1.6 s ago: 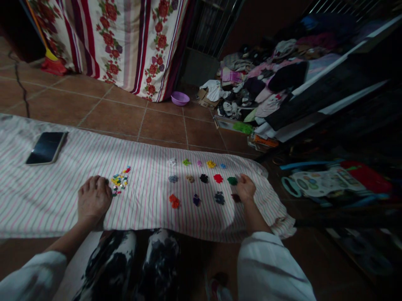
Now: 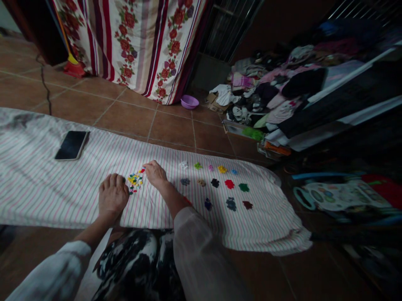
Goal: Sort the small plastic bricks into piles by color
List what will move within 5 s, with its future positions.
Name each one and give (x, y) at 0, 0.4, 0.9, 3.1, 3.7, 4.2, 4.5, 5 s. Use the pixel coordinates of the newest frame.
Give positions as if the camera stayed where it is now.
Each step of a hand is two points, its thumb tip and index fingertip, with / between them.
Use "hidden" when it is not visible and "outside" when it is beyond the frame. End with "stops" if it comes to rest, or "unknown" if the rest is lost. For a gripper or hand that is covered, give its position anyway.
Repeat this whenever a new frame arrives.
light blue brick: (144, 166) (149, 168) (156, 167) hidden (234, 173) (233, 172) hidden hidden
right hand: (146, 169)/(142, 168) (149, 171)/(147, 169) (156, 173)/(154, 170) unknown

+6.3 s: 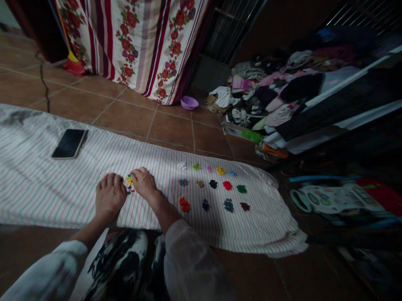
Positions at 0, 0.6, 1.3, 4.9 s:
light blue brick: hidden (132, 174) (161, 169) (226, 173)
right hand: (132, 176)/(129, 175) (132, 176)/(130, 175) (163, 173)/(159, 169) (230, 173)/(227, 169)

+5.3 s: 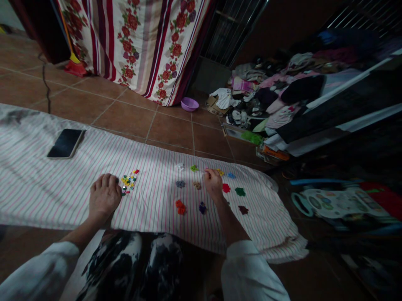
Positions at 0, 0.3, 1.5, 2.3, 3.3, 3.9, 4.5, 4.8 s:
white brick: hidden hidden (137, 178) (143, 179) (167, 169) (182, 166) (178, 167) (178, 167)
right hand: (207, 175)/(202, 172) (180, 178)/(174, 176) (139, 181)/(134, 175) (144, 181)/(142, 180) (168, 171)/(166, 168) (183, 167)/(182, 165) (180, 168)/(178, 165) (179, 168)/(179, 163)

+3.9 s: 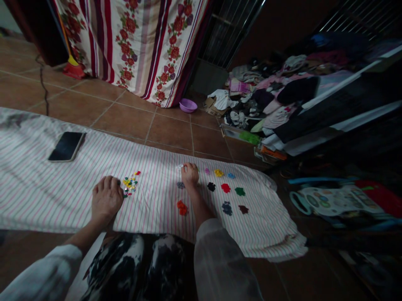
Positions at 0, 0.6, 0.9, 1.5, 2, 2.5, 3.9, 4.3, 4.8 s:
right hand: (184, 168)/(182, 166) (180, 169)/(178, 166) (180, 169)/(179, 164) (175, 169)/(179, 164) (174, 168)/(176, 164) (174, 168)/(175, 162) (173, 163)/(173, 158) (149, 173)/(145, 172) (129, 192)/(124, 191)

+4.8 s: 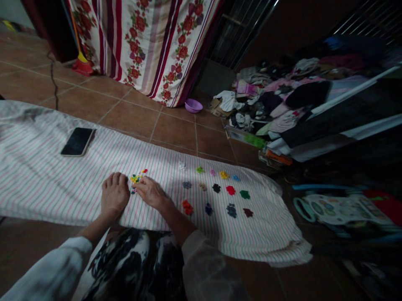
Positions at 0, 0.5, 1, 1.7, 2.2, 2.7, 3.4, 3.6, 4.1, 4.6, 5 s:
pink brick: hidden (131, 190) (130, 189) (140, 179) (191, 169) (213, 173) stops
right hand: (136, 189)/(132, 188) (134, 192)/(133, 194) (131, 191)/(131, 193) (140, 182)/(139, 181) (190, 171)/(188, 169) (215, 175)/(212, 173) (212, 174)/(211, 169) (212, 174)/(210, 168) (212, 174)/(210, 170) (210, 167)/(208, 164) (176, 171)/(171, 168)

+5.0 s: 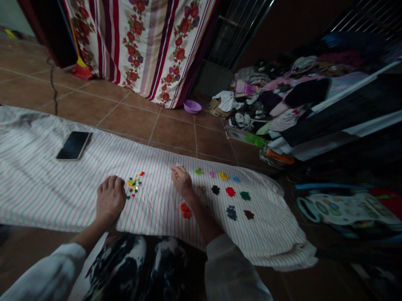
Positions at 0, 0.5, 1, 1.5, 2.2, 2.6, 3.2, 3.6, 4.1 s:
right hand: (173, 173)/(168, 169) (146, 183)/(140, 181) (142, 183)/(137, 178) (139, 184)/(135, 179) (143, 182)/(137, 177) (141, 182)/(135, 179) (141, 182)/(137, 180) (140, 183)/(136, 180) (141, 182)/(140, 180)

